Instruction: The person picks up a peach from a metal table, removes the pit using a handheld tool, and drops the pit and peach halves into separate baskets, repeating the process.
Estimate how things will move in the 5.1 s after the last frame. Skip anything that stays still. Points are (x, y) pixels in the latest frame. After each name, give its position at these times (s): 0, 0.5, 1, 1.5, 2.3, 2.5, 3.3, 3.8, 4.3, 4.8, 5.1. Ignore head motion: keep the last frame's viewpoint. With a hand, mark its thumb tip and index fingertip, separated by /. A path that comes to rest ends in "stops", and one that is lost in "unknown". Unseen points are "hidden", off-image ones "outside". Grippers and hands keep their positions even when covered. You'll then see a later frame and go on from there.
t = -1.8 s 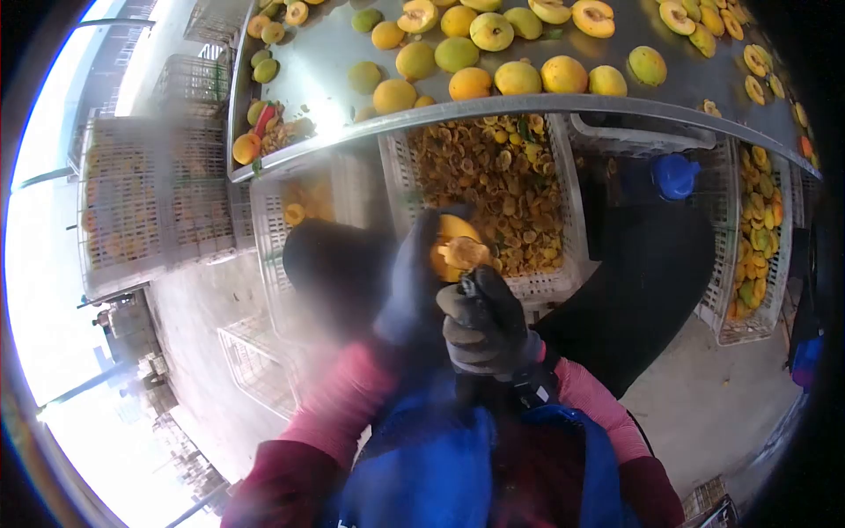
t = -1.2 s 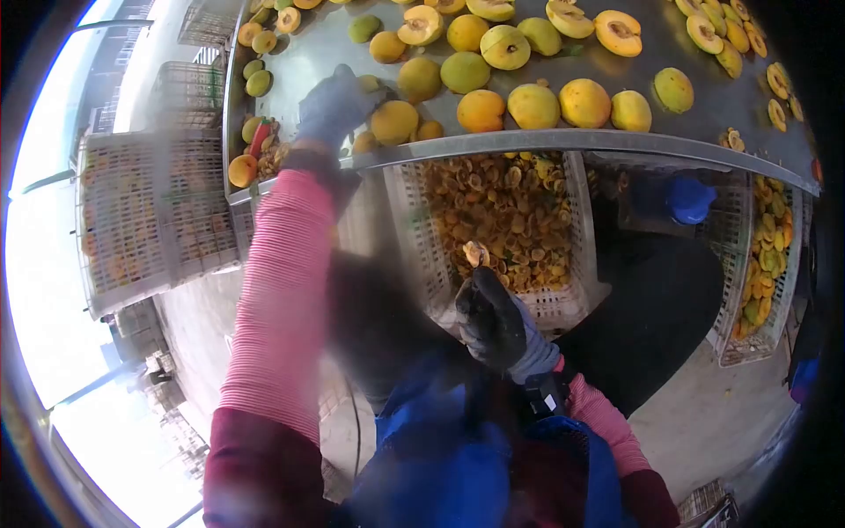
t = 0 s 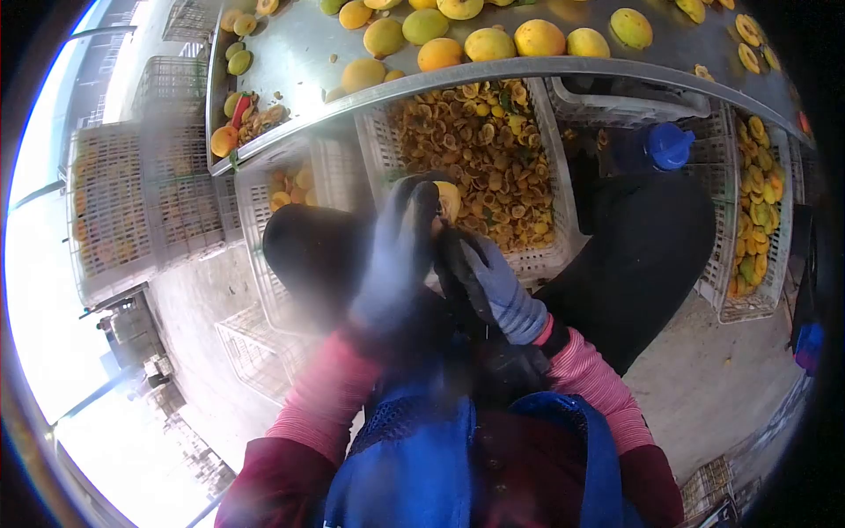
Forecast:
metal pitting tool: (442, 227) (445, 246) (428, 260) (458, 213) (483, 165) (450, 167) (499, 164) (454, 226) (462, 232) (461, 241) (447, 248)
green-yellow peach half: (442, 202) (444, 216) (423, 231) (390, 229) hidden hidden hidden hidden hidden hidden hidden
yellow peach half: (363, 75) (363, 75) (363, 75) (363, 75) (363, 49) (430, 151) (446, 191) (439, 209) (458, 207) (453, 210) (439, 214)
peach pit: hidden hidden hidden hidden hidden (438, 146) (442, 185) (445, 212) (458, 216) hidden hidden
left hand: (435, 218)/(435, 182) (445, 206)/(454, 192) (416, 208)/(439, 214) (398, 226)/(403, 204) (386, 55)/(372, 46) (403, 140)/(424, 102) (456, 209)/(445, 174) (426, 193)/(428, 172) (440, 196)/(442, 181) (451, 199)/(459, 196) (451, 217)/(456, 199)
right hand: (446, 257)/(440, 239) (459, 236)/(449, 276) (438, 247)/(434, 286) (472, 219)/(455, 256) (486, 186)/(467, 203) (460, 200)/(453, 191) (468, 208)/(475, 184) (454, 254)/(468, 232) (453, 258)/(457, 233) (463, 256)/(455, 249) (451, 261)/(441, 253)

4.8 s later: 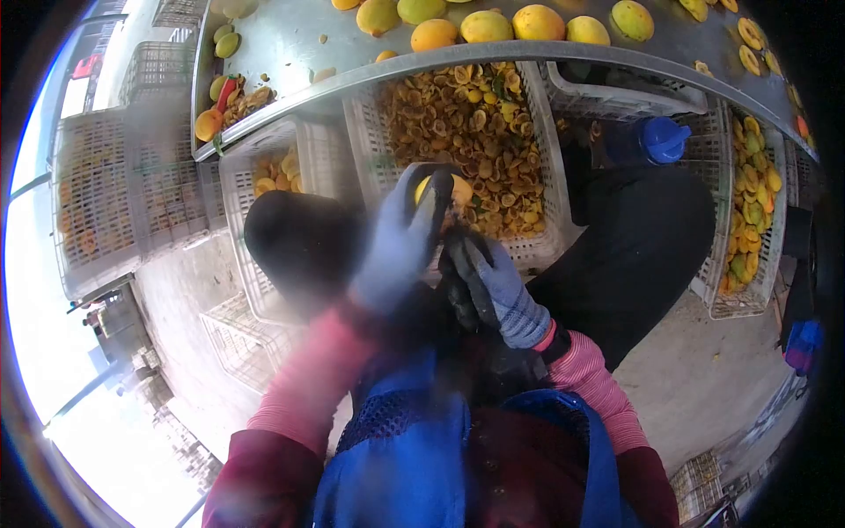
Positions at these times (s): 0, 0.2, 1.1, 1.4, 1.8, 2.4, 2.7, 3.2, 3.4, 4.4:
metal pitting tool: (452, 227) (437, 234) (459, 213) (454, 177) (487, 180) (461, 168) (458, 196) (475, 216) (449, 191) (497, 157)
yellow peach half: (444, 194) (428, 198) (246, 187) hidden hidden hidden hidden hidden hidden hidden
yellow-green peach half: (378, 15) (378, 15) (378, 15) (378, 15) (409, 97) (443, 154) (451, 170) (417, 200) hidden hidden
peach pit: hidden hidden hidden hidden (425, 82) (463, 151) (458, 175) (473, 185) hidden hidden
left hand: (443, 181)/(451, 179) (443, 200)/(448, 182) (268, 181)/(254, 161) (342, 42)/(318, 20) (405, 66)/(413, 39) (436, 128)/(451, 119) (437, 145)/(449, 143) (412, 192)/(413, 166) (256, 179)/(232, 157) outside
right hand: (453, 243)/(445, 235) (442, 247)/(431, 238) (472, 211)/(458, 253) (469, 193)/(449, 228) (492, 176)/(473, 175) (455, 205)/(461, 181) (453, 219)/(456, 190) (481, 205)/(475, 258) (460, 212)/(449, 248) (498, 183)/(481, 201)

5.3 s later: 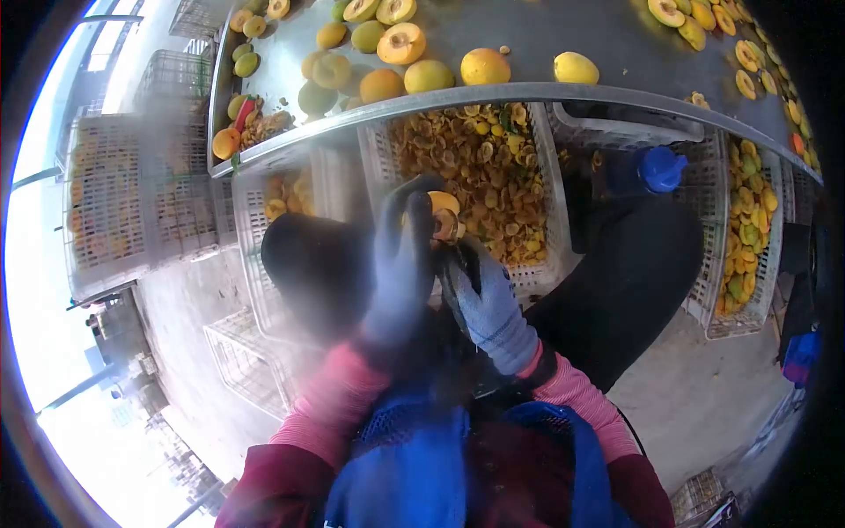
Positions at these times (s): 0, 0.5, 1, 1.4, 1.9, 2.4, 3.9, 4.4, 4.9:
metal pitting tool: (452, 235) (459, 244) (454, 255) (456, 253) (456, 266) (455, 270) (479, 269) (473, 240) (528, 205)
yellow-orange peach half: (440, 214) (448, 222) (448, 229) (448, 222) (454, 234) (439, 244) (398, 238) hidden hidden
large orange-yellow peach half: (485, 67) (485, 67) (485, 67) (485, 67) (485, 67) (485, 67) (485, 67) (485, 67) (482, 130)
peach pit: (444, 224) (451, 233) (452, 241) (454, 234) hidden hidden (480, 241) (470, 226) (539, 182)
left hand: (421, 203)/(430, 184) (441, 219)/(434, 193) (446, 234)/(435, 198) (438, 217)/(431, 192) (447, 220)/(459, 207) (455, 239)/(461, 223) (396, 237)/(380, 210) (455, 86)/(424, 69) (490, 125)/(466, 86)
right hand: (450, 268)/(452, 244) (456, 274)/(457, 246) (452, 281)/(449, 261) (451, 276)/(454, 247) (467, 266)/(446, 295) (461, 279)/(448, 311) (490, 260)/(476, 299) (478, 248)/(464, 285) (541, 209)/(522, 241)

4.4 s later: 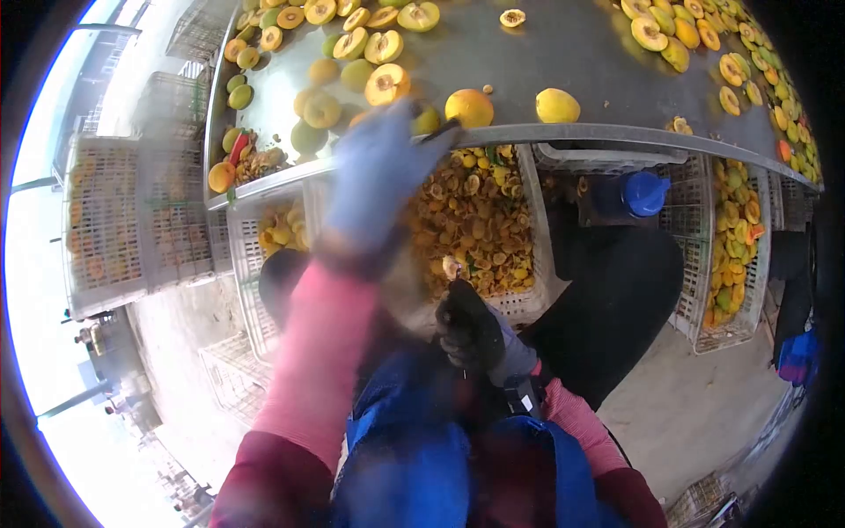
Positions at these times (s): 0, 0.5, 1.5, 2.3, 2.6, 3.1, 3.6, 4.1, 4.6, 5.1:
metal pitting tool: (457, 280) (505, 252) (430, 292) (447, 320) (441, 322) (447, 303) (457, 262) (474, 225) (445, 255) (468, 263)
large orange-yellow peach half: (469, 108) (462, 182) (420, 268) (441, 282) (438, 286) (266, 274) hidden hidden hidden hidden
large yellow-green peach half: (424, 120) (424, 120) (424, 120) (424, 120) (424, 120) (424, 120) (426, 112) (426, 212) (424, 244) (431, 254)
peach pit: (454, 267) (516, 229) hidden hidden hidden hidden hidden hidden hidden hidden
peach pit: hidden (476, 179) (427, 279) hidden hidden (446, 282) (454, 250) hidden hidden hidden
peach pit: hidden hidden hidden hidden hidden hidden hidden (431, 211) (440, 251) (440, 263)
left hand: (438, 136)/(409, 118) (467, 182)/(447, 137) (425, 276)/(418, 248) (444, 286)/(457, 258) (446, 289)/(458, 266) (276, 262)/(262, 244) (439, 118)/(401, 97) (422, 209)/(427, 178) (410, 240)/(425, 227) (432, 272)/(418, 241)
right hand: (462, 287)/(449, 321) (517, 255)/(500, 285) (428, 317)/(426, 301) (459, 308)/(451, 348) (452, 312)/(451, 348) (460, 293)/(451, 329) (458, 272)/(446, 305) (484, 257)/(458, 266) (446, 285)/(449, 265) (447, 296)/(455, 275)

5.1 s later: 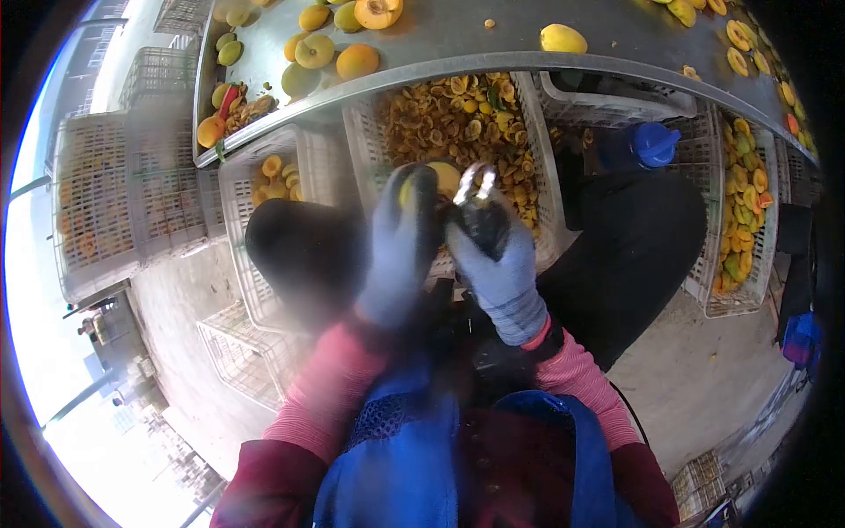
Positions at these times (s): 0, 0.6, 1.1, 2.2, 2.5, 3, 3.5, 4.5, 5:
metal pitting tool: (475, 187) (447, 221) (452, 248) (471, 214) (439, 163) (460, 187) (440, 214) (427, 225) (441, 188)
large yellow-green peach half: (433, 183) (434, 192) (455, 205) hidden hidden hidden hidden hidden hidden
deep orange peach half: (357, 62) (357, 62) (357, 62) (400, 88) (401, 154) (433, 175) (434, 189) hidden hidden
green peach half: (300, 79) (300, 79) (300, 79) (300, 79) (300, 79) (300, 79) (300, 79) (300, 79) (296, 58)
peach pit: (443, 188) (442, 204) (447, 217) (471, 187) hidden hidden hidden hidden hidden
peach pit: hidden hidden hidden (414, 89) (403, 155) (419, 177) (435, 198) (418, 206) (439, 174)
left hand: (434, 201)/(418, 165) (433, 195)/(424, 167) (436, 191)/(452, 192) (383, 76)/(394, 59) (413, 153)/(404, 114) (426, 172)/(421, 152) (405, 171)/(423, 162) (235, 172)/(224, 168) (317, 66)/(311, 53)
right hand: (452, 225)/(461, 201) (440, 254)/(445, 223) (463, 234)/(454, 278) (468, 171)/(446, 194) (441, 198)/(433, 189) (441, 216)/(450, 192) (439, 242)/(446, 215) (436, 224)/(422, 266) (451, 199)/(433, 235)

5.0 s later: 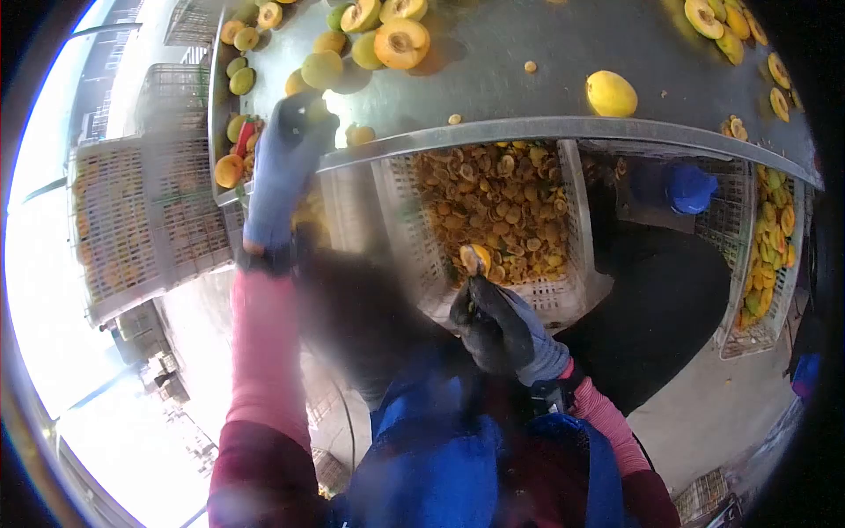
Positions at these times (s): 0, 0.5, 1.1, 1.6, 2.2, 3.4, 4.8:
metal pitting tool: (475, 275) (459, 270) (478, 295) (472, 313) (462, 316) (440, 349) hidden
green peach half: (312, 112) (436, 264) (445, 292) (464, 286) (468, 289) (375, 325) hidden
left hand: (336, 127)/(328, 107) (421, 259)/(436, 234) (444, 294)/(442, 265) (456, 290)/(449, 268) (453, 288)/(447, 264) (364, 331)/(350, 311) outside
right hand: (485, 290)/(465, 320) (456, 311)/(457, 284) (462, 342)/(469, 320) (468, 341)/(478, 308) (466, 338)/(462, 318) (466, 363)/(448, 395) outside

